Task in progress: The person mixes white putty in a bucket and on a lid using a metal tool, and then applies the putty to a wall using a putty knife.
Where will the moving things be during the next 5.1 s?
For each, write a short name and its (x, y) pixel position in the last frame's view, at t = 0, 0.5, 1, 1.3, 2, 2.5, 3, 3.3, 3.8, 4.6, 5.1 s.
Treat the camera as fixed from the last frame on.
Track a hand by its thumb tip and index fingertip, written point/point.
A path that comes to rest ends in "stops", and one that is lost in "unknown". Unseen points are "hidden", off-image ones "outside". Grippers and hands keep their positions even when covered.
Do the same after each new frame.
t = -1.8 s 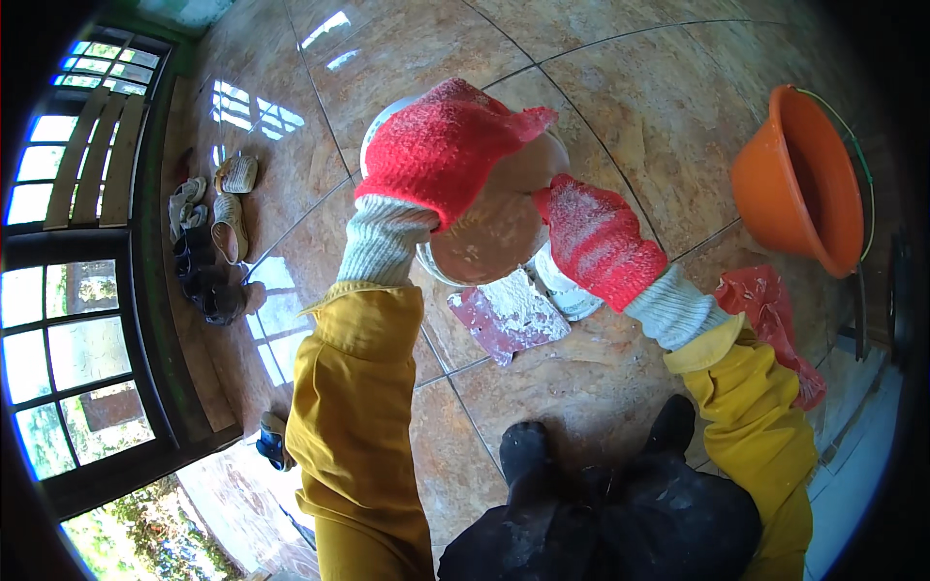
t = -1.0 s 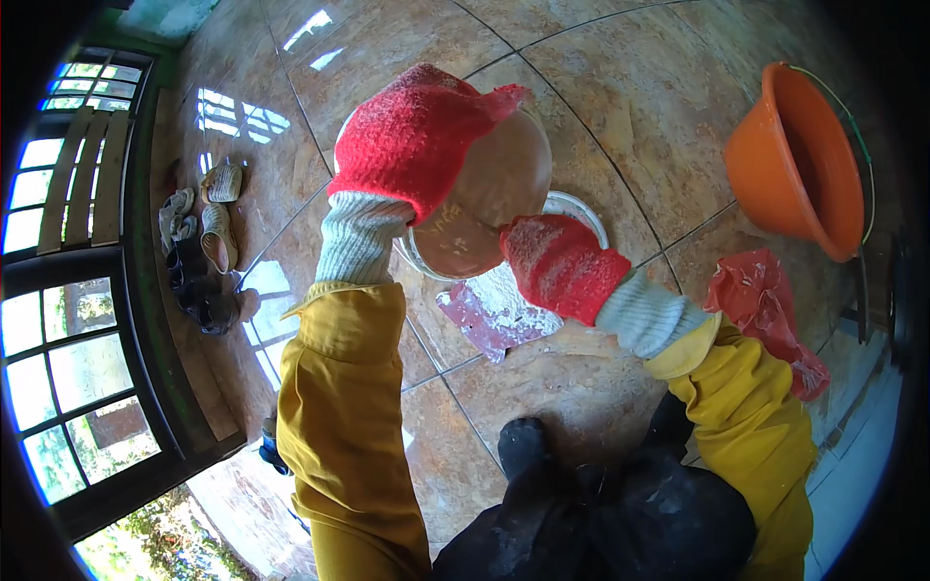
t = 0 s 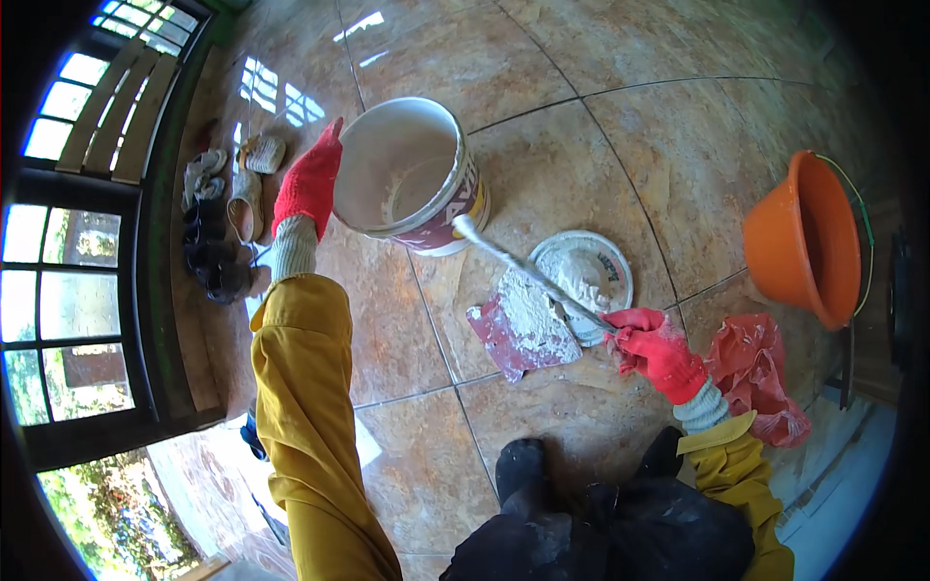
long metal mixing rod: (535, 276) (549, 305) (552, 304) (557, 301) (595, 290) (614, 296) (633, 301) (643, 297) (644, 301) (667, 313) (634, 304)
wide dark red putty knife: (523, 325) (523, 325) (539, 326) (532, 328) (550, 326) (552, 327) (553, 322) (551, 322) (547, 322) (550, 327) (556, 334)
left hand: (347, 146)/(340, 121) (470, 332)/(464, 314) (488, 324)/(482, 309) (476, 317)/(471, 301) (473, 292)/(487, 265) (484, 280)/(503, 257) (487, 280)/(502, 256) (486, 283)/(500, 255) (494, 282)/(509, 258) (497, 283)/(523, 265) (499, 283)/(519, 259)
right hand: (621, 335)/(605, 321) (599, 361)/(594, 345) (596, 358)/(590, 339) (609, 360)/(606, 342) (642, 348)/(644, 327) (665, 344)/(665, 333) (676, 351)/(685, 339) (693, 353)/(702, 341) (708, 349)/(714, 339) (750, 354)/(750, 347) (700, 353)/(700, 335)

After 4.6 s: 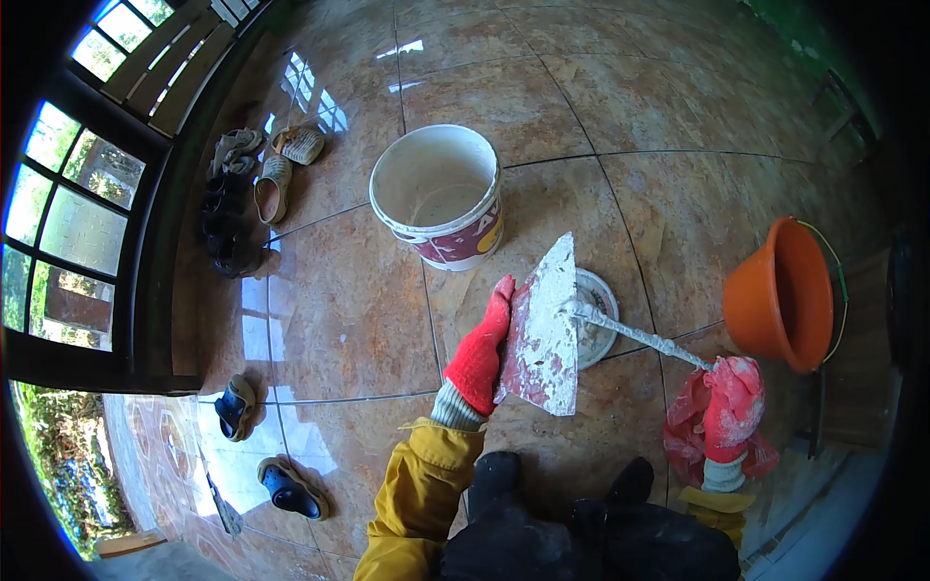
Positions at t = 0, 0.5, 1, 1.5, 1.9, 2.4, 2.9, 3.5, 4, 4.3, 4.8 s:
long metal mixing rod: (644, 338) (614, 330) (638, 344) (642, 342) (615, 338) (646, 348) (652, 342) (632, 354) (641, 343) (642, 338) (628, 315)
wide dark red putty knife: (542, 334) (548, 338) (547, 340) (541, 341) (559, 349) (547, 343) (542, 342) (511, 335) (512, 348) (516, 338) (508, 344)
left hand: (498, 293)/(521, 284) (501, 291)/(519, 277) (503, 295)/(521, 282) (499, 297)/(516, 283) (512, 299)/(523, 284) (501, 294)/(519, 284) (498, 296)/(511, 281) (479, 309)/(494, 297) (467, 314)/(477, 315) (482, 321)/(476, 307) (371, 187)/(372, 196)
right hand: (718, 378)/(718, 370) (672, 378)/(672, 359) (697, 382)/(695, 370) (714, 379)/(713, 367) (682, 378)/(681, 358) (707, 385)/(703, 372) (726, 383)/(724, 370) (708, 401)/(708, 397) (697, 403)/(701, 393) (691, 400)/(696, 391) (681, 381)/(685, 361)

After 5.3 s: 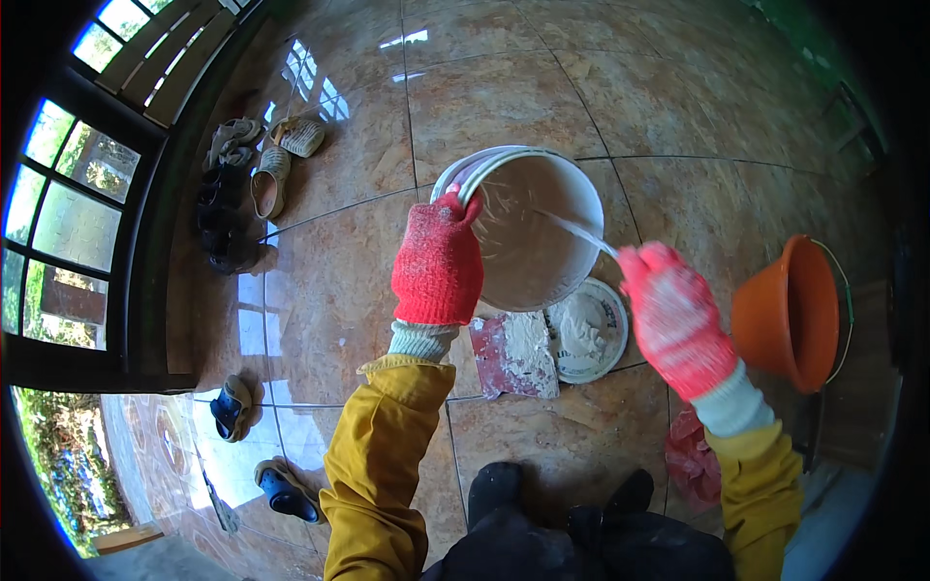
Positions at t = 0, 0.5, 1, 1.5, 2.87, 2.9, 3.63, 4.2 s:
white paint bucket with maroon label: (519, 228) (539, 235) stops
long metal mixing rod: (581, 234) (576, 220) (588, 217) (572, 256) (556, 258) (555, 257) (554, 220) (556, 234)
left hand: (484, 207)/(468, 192) (504, 218)/(491, 187) (506, 202)/(507, 179) (503, 200)/(504, 176) (515, 190)/(503, 179) (519, 192)/(506, 179) (524, 185)/(506, 174) (535, 189)/(517, 176)
right hand: (644, 285)/(633, 260) (611, 275)/(610, 259) (614, 264)/(609, 244) (608, 279)/(602, 259) (608, 280)/(603, 267) (608, 283)/(602, 270) (601, 251)/(589, 228) (595, 258)/(588, 244)

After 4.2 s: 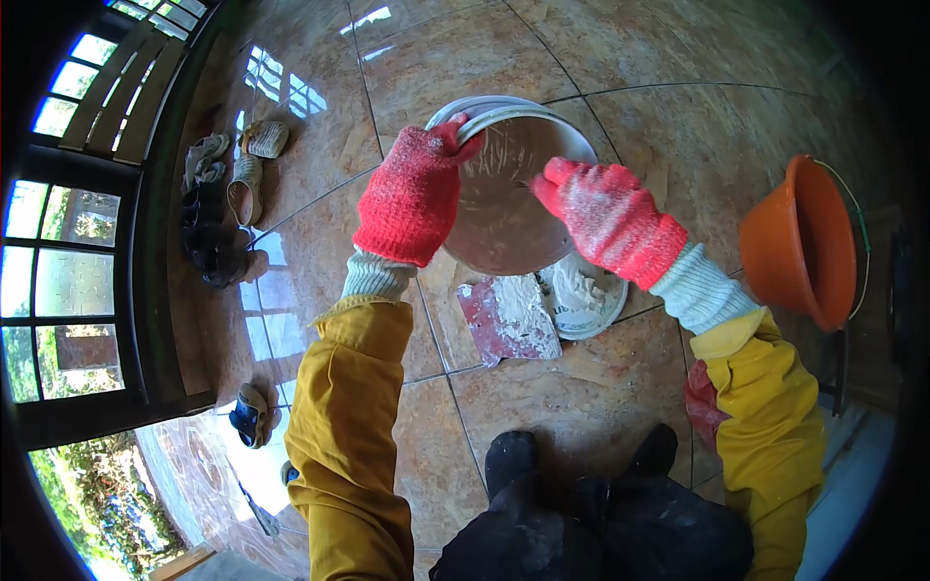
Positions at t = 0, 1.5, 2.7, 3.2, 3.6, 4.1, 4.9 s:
white paint bucket with maroon label: (509, 186) (523, 176) (431, 151) stops
long metal mixing rod: (523, 184) (538, 255) (563, 351) (563, 327) (560, 324) (619, 319) (647, 327)
wide dark red putty knife: (509, 320) (509, 320) (509, 320) (509, 320) (523, 315) (534, 339) (534, 350)
left hand: (483, 141)/(465, 132) (479, 141)/(475, 121) (484, 272)/(457, 254) (503, 280)/(483, 282) (493, 287)/(491, 292) (486, 278)/(498, 280) (481, 287)/(492, 240)
right hand: (570, 204)/(561, 189) (595, 289)/(585, 279) (622, 388)/(616, 377) (611, 376)/(604, 363) (609, 378)/(603, 362) (661, 378)/(663, 356) (709, 369)/(710, 358)

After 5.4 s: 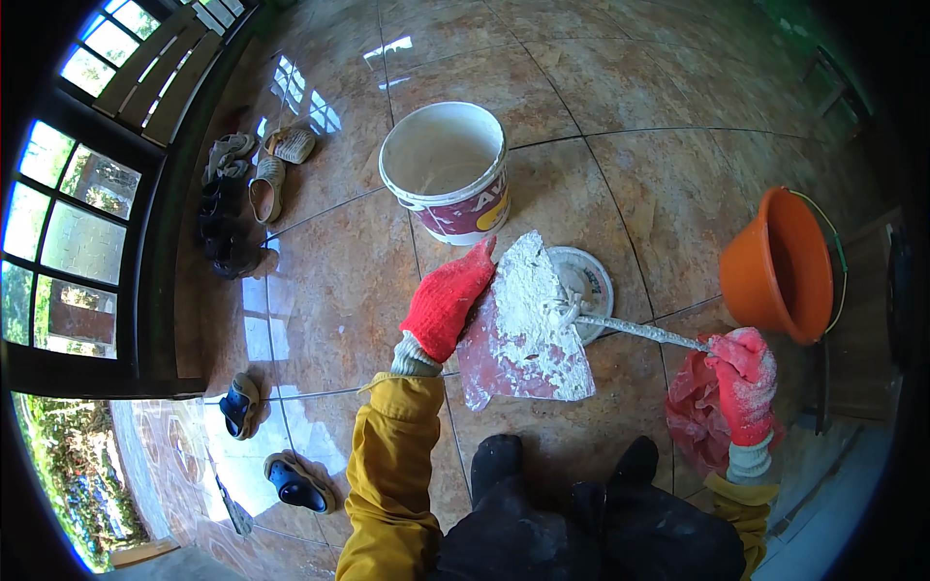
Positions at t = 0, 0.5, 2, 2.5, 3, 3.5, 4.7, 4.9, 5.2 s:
long metal mixing rod: (642, 331) (646, 338) (633, 351) (633, 355) (623, 366) (572, 179) (484, 138) stops
wide dark red putty knife: (522, 330) (521, 335) (507, 341) (503, 355) (498, 365) (436, 327) (649, 262) (631, 260) (605, 286)
left hand: (481, 289)/(491, 248) (486, 290)/(497, 254) (489, 307)/(501, 270) (490, 307)/(503, 271) (495, 311)/(507, 275) (402, 292)/(396, 265) (462, 281)/(468, 282) (478, 282)/(492, 292) (491, 320)/(488, 304)
right hand: (715, 360)/(715, 350) (729, 365)/(727, 353) (715, 384)/(711, 383) (714, 390)/(711, 381) (707, 378)/(695, 378) (676, 202)/(663, 193) (673, 315)/(671, 312) (656, 308)/(654, 308) (639, 319)/(637, 324)

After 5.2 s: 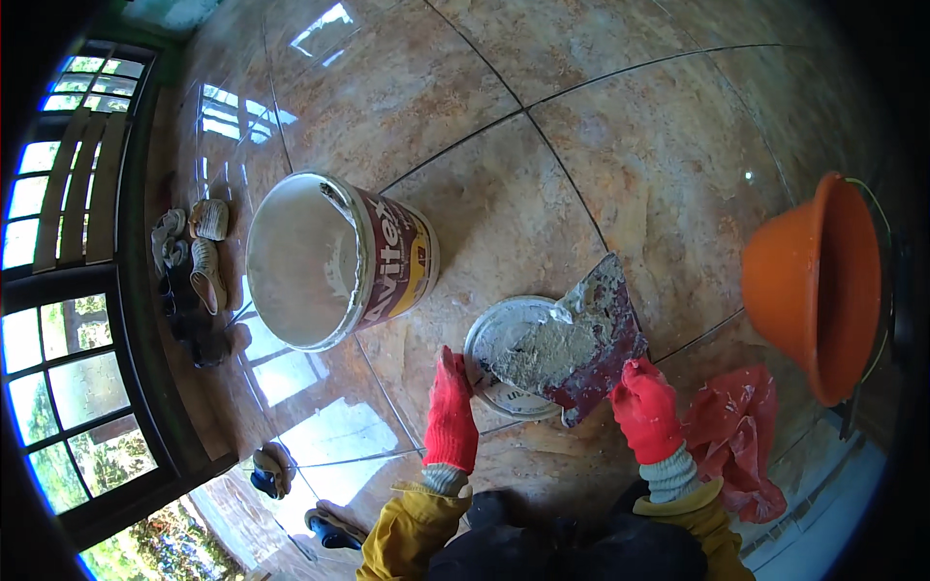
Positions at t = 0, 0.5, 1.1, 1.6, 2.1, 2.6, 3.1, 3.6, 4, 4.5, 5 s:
wide dark red putty knife: (578, 346) (579, 341) (744, 236) hidden hidden hidden hidden hidden hidden hidden hidden
round white bucket lid: (520, 357) (523, 360) (590, 360) hidden hidden hidden hidden hidden hidden hidden hidden
left hand: (455, 379)/(451, 355) (462, 355)/(454, 330) (501, 333)/(504, 297) unknown
right hand: (630, 365)/(628, 372) (631, 355)/(629, 368) (851, 335)/(834, 327) unknown

